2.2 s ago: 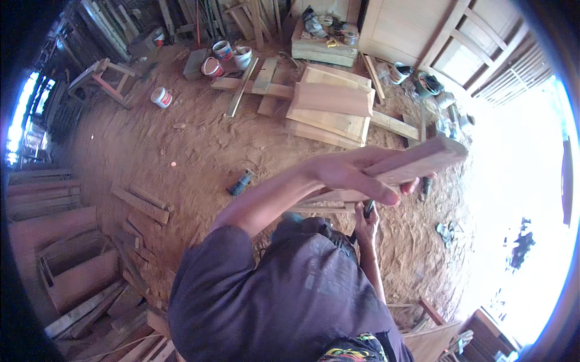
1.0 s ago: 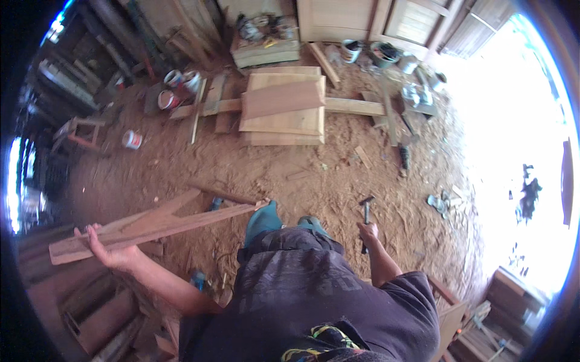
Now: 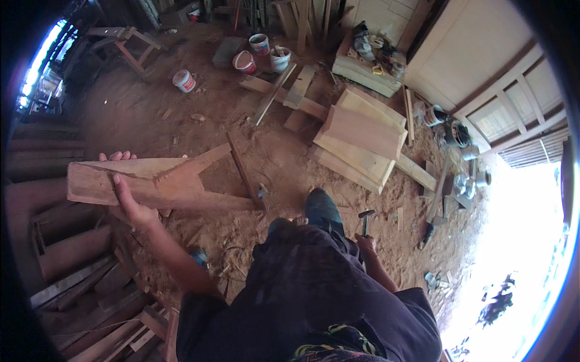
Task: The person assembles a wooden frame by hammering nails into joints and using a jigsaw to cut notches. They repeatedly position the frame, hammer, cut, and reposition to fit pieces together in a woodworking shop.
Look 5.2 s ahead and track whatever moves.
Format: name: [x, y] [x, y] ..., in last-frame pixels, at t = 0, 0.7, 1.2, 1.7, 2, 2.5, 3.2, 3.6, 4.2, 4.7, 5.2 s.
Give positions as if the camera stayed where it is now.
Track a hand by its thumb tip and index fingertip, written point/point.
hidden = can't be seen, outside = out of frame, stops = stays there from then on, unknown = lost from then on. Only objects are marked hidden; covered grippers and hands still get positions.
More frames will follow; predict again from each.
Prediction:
Y-shaped wooden frame: [168, 184] [160, 148] [150, 94] [142, 52] [149, 46] [174, 13] outside outside [289, 2] stops
hammer: [365, 227] [352, 149] [337, 152] [283, 110] [286, 114] [282, 91] [233, 125] [198, 98] [195, 80] [206, 69] [215, 62]
left hand: [116, 174]/[105, 154] [125, 125]/[112, 118] [102, 88]/[112, 74] [118, 34]/[124, 33] [130, 23]/[134, 23] outside outside outside outside [231, 50]/[230, 52] outside
right hand: [355, 234]/[358, 238] [345, 154]/[350, 160] [327, 157]/[330, 164] [276, 118]/[281, 124] [279, 118]/[280, 124] [275, 94]/[276, 100] [233, 122]/[225, 123] [195, 94]/[190, 98] [189, 77]/[184, 81] [195, 66]/[198, 72] [205, 60]/[208, 69]

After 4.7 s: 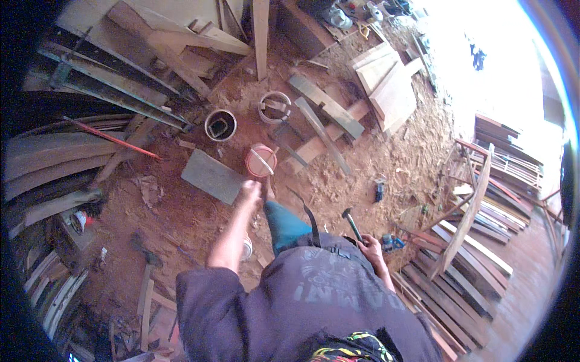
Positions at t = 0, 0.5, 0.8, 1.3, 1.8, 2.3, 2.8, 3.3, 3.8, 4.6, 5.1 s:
hammer: [353, 226] [352, 215] [357, 215] [363, 215] [358, 260] [387, 237] [411, 214] [443, 191] [467, 171] [484, 120] [489, 136]
left hand: [259, 182]/[258, 184] [366, 172]/[365, 156] [445, 340]/[461, 328] [463, 321]/[467, 316] [479, 295]/[479, 293] [448, 200]/[447, 199] [457, 176]/[455, 176] [464, 162]/[461, 161] [470, 155]/[466, 154] [483, 125]/[481, 124] [488, 138]/[488, 135]
right hand: [356, 241]/[359, 236] [354, 229]/[358, 224] [350, 226]/[351, 222] [360, 220]/[355, 222] [359, 251]/[354, 254] [355, 223]/[350, 227] [409, 214]/[405, 216] [404, 194]/[397, 200] [466, 169]/[462, 173] [472, 142]/[469, 143] [472, 154]/[470, 154]

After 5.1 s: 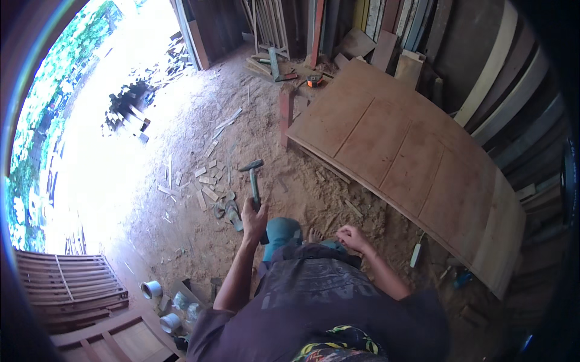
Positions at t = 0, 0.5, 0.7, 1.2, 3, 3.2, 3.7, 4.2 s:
hammer: [256, 192] [287, 89] [276, 77] [284, 92] hidden hidden hidden hidden
thin-framed eyeglasses: hidden hidden hidden hidden hidden hidden outside [225, 351]
left hand: [264, 203]/[257, 201] [292, 96]/[285, 94] [278, 81]/[275, 74] [283, 102]/[281, 95] [193, 165]/[205, 289] [162, 351]/outside outside outside
right hand: [336, 233]/[337, 234] [331, 259]/[328, 264] [312, 230]/[310, 235] [294, 226]/[294, 231] unknown

